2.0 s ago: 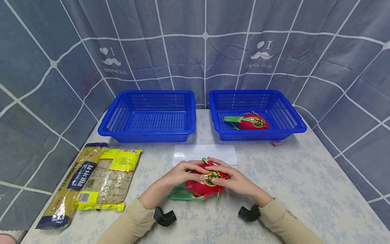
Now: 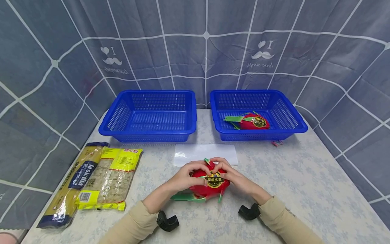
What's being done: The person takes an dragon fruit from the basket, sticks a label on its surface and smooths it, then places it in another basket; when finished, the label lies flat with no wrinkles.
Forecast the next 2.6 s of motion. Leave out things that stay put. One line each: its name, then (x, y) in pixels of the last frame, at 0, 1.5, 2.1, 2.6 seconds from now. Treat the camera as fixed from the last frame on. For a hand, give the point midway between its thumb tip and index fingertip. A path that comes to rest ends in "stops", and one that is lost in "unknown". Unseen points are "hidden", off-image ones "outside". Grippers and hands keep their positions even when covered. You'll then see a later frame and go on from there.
red dragon fruit with a round label: (206, 184) (206, 184) (222, 186) (281, 123)
left hand: (207, 179) (208, 178) (208, 169) (213, 135)
right hand: (215, 174) (210, 181) (232, 179) (299, 121)

